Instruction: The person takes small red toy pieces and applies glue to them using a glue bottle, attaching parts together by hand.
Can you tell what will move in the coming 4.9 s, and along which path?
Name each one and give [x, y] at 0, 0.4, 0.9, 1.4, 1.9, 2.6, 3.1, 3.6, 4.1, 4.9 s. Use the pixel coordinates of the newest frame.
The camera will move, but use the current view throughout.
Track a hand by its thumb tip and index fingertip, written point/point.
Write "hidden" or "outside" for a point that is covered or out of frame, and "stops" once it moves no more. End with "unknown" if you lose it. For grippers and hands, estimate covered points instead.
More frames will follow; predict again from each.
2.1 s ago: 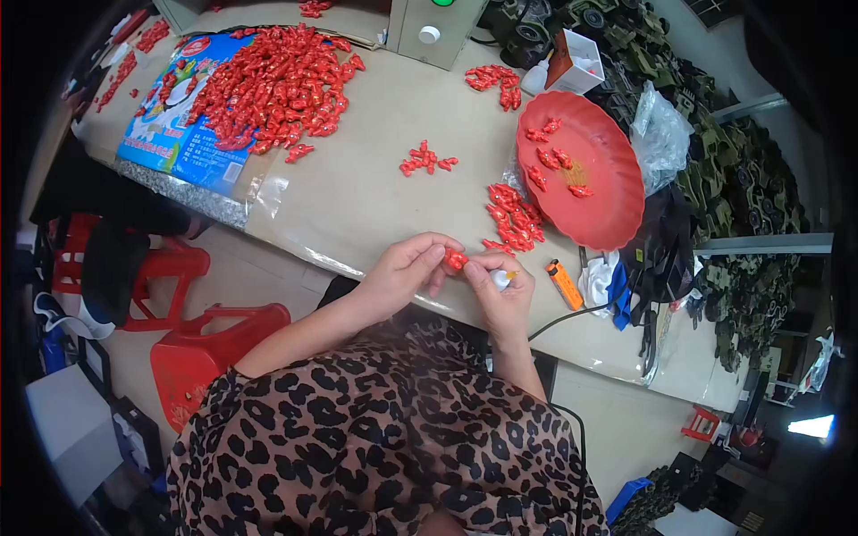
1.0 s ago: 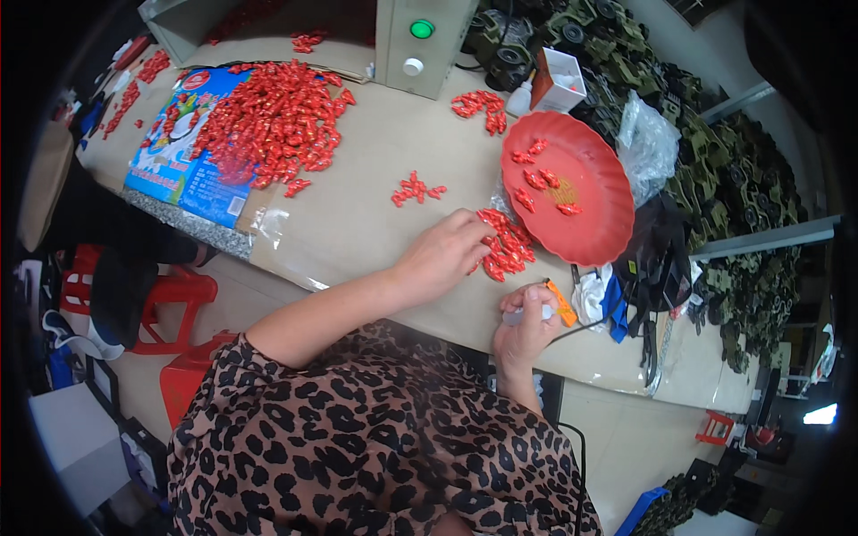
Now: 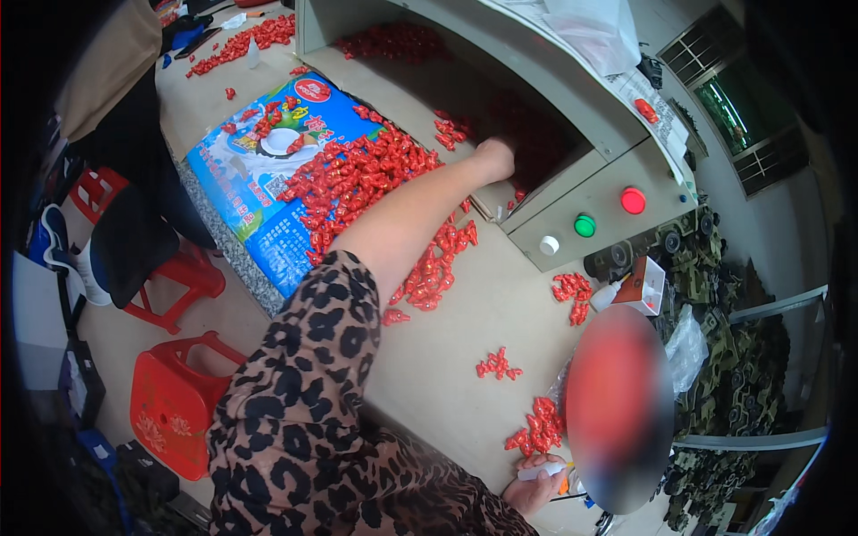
left hand: [510, 162]/[515, 152] [507, 183]/[506, 176] [520, 201]/[525, 192] [516, 198]/[520, 194] [500, 171]/[503, 169] [511, 211]/[515, 197] [480, 155]/[482, 153] [500, 180]/[502, 179] [504, 184]/[505, 179] [483, 137]/[478, 128]
right hand: [547, 475]/[553, 461] [546, 474]/[551, 462] [543, 474]/[549, 463] [540, 473]/[546, 461] [536, 474]/[542, 463] [527, 476]/[546, 459] stops

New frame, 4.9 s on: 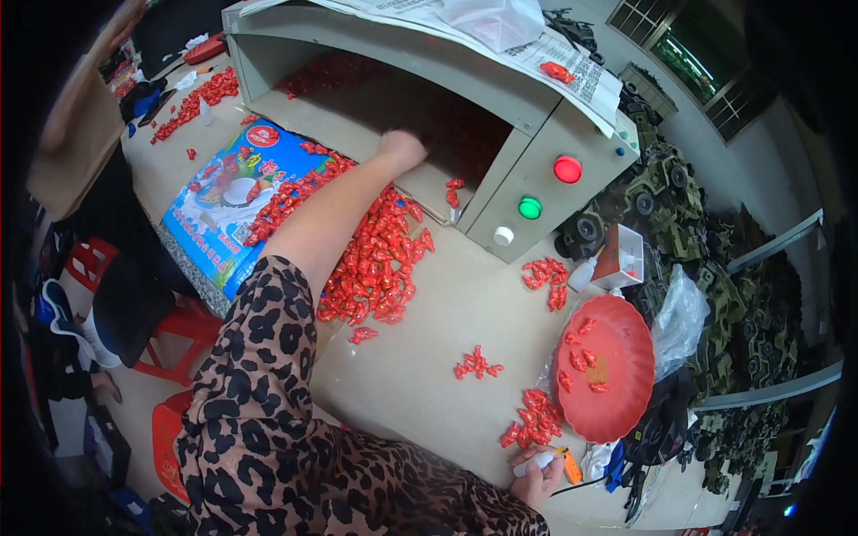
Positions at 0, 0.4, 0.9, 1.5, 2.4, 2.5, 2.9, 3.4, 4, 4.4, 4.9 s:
small bunch of red toy pieces: [410, 139] [456, 194] [450, 183] [450, 183] [450, 183] [450, 183] [450, 183] [450, 183] [450, 183] hidden hidden
handful of red toy pieces: hidden hidden [312, 199] [325, 200] [402, 137] [409, 144] [398, 135] [401, 127] [397, 126] [399, 146] [399, 146]
left hand: [432, 143]/[427, 136] [461, 167]/[452, 157] [345, 260]/[346, 202] [346, 233]/[354, 203] [406, 148]/[404, 132] [412, 161]/[411, 145] [424, 158]/[434, 136] [436, 138]/[431, 124] [429, 125]/[419, 119] [447, 218]/[464, 202] [451, 217]/[455, 198]

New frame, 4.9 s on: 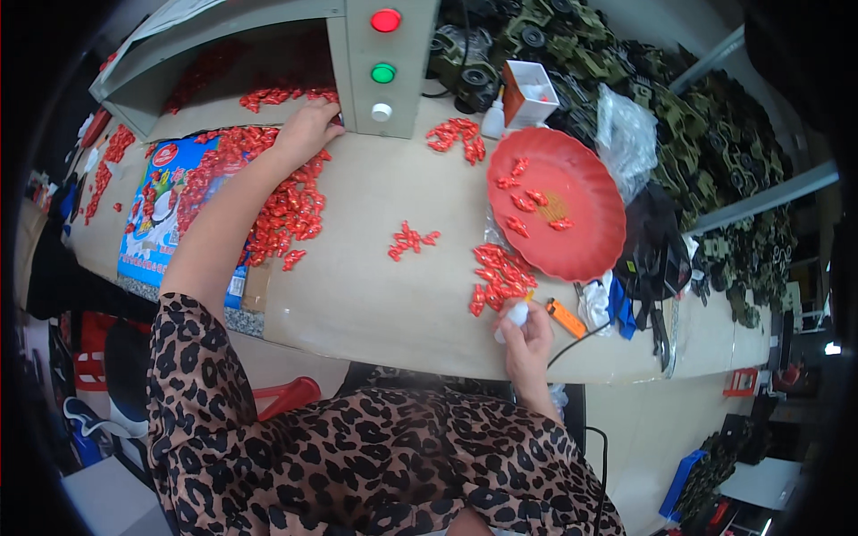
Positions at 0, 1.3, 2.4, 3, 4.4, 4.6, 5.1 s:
red toy body: hidden [456, 329] [450, 302] stops
left hand: [342, 131]/[340, 113] [461, 342]/[465, 308] [452, 313]/[455, 294] stops
right hand: [506, 322]/[514, 305] [523, 317]/[503, 295] [515, 319]/[524, 301] [503, 331]/[518, 315] stops

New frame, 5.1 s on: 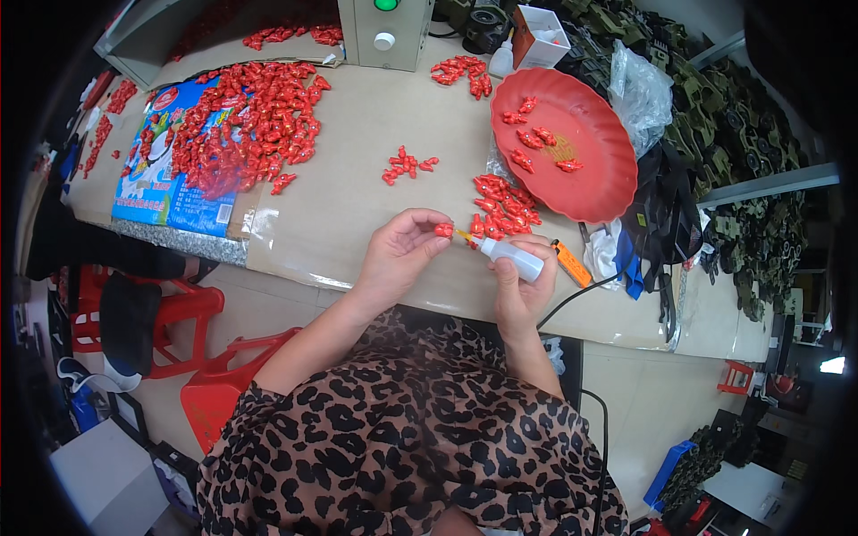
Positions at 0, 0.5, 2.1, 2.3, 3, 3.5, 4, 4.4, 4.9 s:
red toy body: [444, 229] [442, 228] [435, 243] [434, 243] [435, 243] [444, 229] stops
left hand: [447, 242]/[448, 223] [445, 241]/[447, 222] [429, 216]/[442, 237] [429, 216]/[442, 237] [428, 218]/[442, 236] [430, 226]/[439, 225] unknown
right hand: [503, 260]/[519, 247] [499, 263]/[519, 250] [502, 256]/[515, 244] [501, 257]/[515, 244] [498, 261]/[512, 247] [526, 250]/[525, 240] [509, 253]/[518, 243] stops

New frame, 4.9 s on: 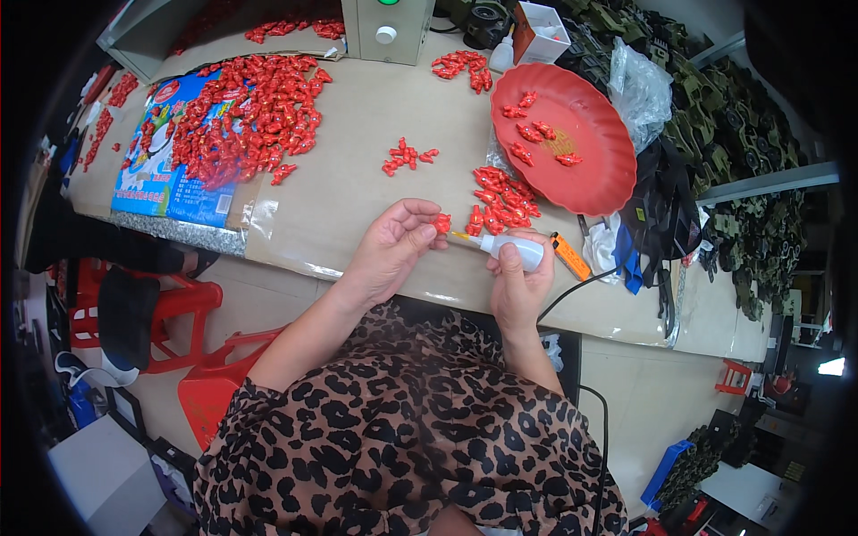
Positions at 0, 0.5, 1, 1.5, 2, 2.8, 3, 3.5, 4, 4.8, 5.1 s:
white glue bottle with yellow nozzle: [513, 249] [511, 253] [501, 231] [424, 167] [412, 174] [496, 239] [492, 245] [491, 251] [487, 253] [486, 254] [483, 263]
red toy body: [441, 224] [440, 226] [426, 225] [361, 217] [369, 218] [429, 233] [437, 238] [437, 241] stops
small red toy part: hidden hidden hidden hidden hidden [455, 229] [453, 235] [450, 245] [447, 248] [445, 250] [441, 254]
left hand: [432, 229]/[439, 212] [436, 231]/[438, 210] [416, 232]/[422, 210] [351, 227]/[357, 205] [358, 225]/[365, 208] [410, 220]/[430, 225] [421, 223]/[440, 231] [420, 224]/[441, 234] [421, 226]/[441, 238] [433, 246]/[453, 232] [433, 252]/[453, 236]
right hand: [508, 248]/[517, 238] [501, 250]/[516, 241] [498, 234]/[509, 211] [407, 174]/[415, 164] [413, 180]/[420, 167] [468, 234]/[470, 228] [466, 241]/[468, 235] [458, 250]/[461, 244] [453, 252]/[456, 247] stops

